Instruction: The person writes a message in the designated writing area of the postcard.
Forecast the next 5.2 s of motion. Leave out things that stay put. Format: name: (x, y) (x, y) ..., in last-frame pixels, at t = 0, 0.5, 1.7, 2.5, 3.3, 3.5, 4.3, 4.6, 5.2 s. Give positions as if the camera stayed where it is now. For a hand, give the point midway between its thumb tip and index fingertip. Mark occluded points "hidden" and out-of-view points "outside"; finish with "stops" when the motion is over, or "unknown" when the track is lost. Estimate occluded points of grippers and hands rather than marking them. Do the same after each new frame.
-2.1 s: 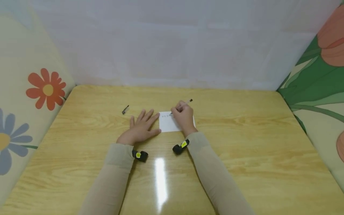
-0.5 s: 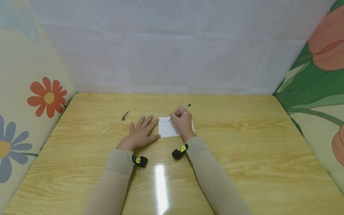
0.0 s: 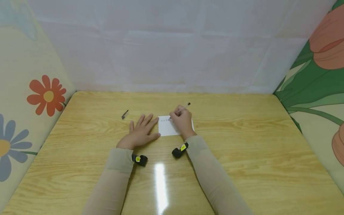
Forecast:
clear pen with black grip: (180, 111) (180, 111) (180, 111) (180, 111) (182, 110) (182, 110) (188, 111) stops
right hand: (162, 114) (162, 114) (162, 114) (162, 114) (164, 112) (164, 112) (168, 112) (169, 110) (171, 110)

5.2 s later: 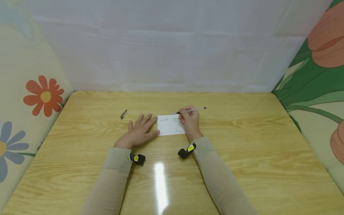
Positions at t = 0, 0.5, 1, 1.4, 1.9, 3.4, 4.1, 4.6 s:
left hand: (147, 123) (140, 116) (126, 112) (115, 111) (110, 114) (113, 116) stops

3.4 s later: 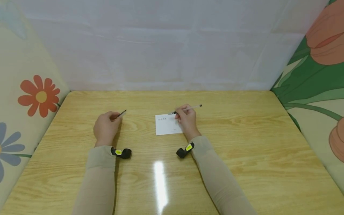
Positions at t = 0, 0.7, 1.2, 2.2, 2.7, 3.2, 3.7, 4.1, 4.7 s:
pen cap with black clip: (121, 114) (124, 114) (125, 114) (140, 114) (148, 115) (155, 117) (162, 118) stops
left hand: (111, 115) (112, 116) (113, 116) (127, 116) (135, 117) (142, 117) (147, 119) stops

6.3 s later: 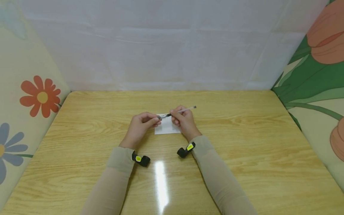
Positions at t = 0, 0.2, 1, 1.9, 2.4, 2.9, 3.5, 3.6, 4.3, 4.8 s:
clear pen with black grip: (180, 112) (180, 112) (178, 111) (170, 112) (168, 115) (167, 120) (165, 124) (166, 125) (166, 122) (168, 118)
pen cap with black clip: (162, 117) (163, 117) (160, 115) (152, 111) (150, 112) (150, 113) (151, 113) (152, 113) (153, 108) (158, 103)
left hand: (148, 118) (148, 118) (146, 115) (137, 110) (136, 110) (136, 109) (138, 108) (138, 108) (140, 108) (141, 111)
right hand: (162, 112) (161, 112) (160, 111) (155, 112) (156, 112) (153, 115) (151, 119) (151, 119) (153, 117) (156, 113)

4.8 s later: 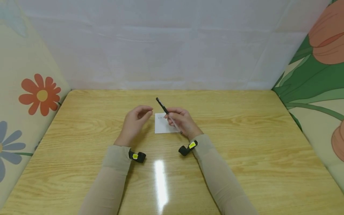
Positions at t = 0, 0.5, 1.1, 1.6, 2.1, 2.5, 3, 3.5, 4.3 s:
clear pen with black grip: (170, 117) (172, 116) (177, 112) (188, 108) (199, 106) (203, 106) stops
pen cap with black clip: (159, 102) (162, 99) (169, 96) (182, 92) (195, 91) (198, 93) (199, 95) (198, 98) (198, 99)
left hand: (142, 110) (146, 117) (146, 120) unknown
right hand: (157, 112) (159, 110) (164, 107) (175, 102) (186, 100) (189, 101) (191, 102) stops

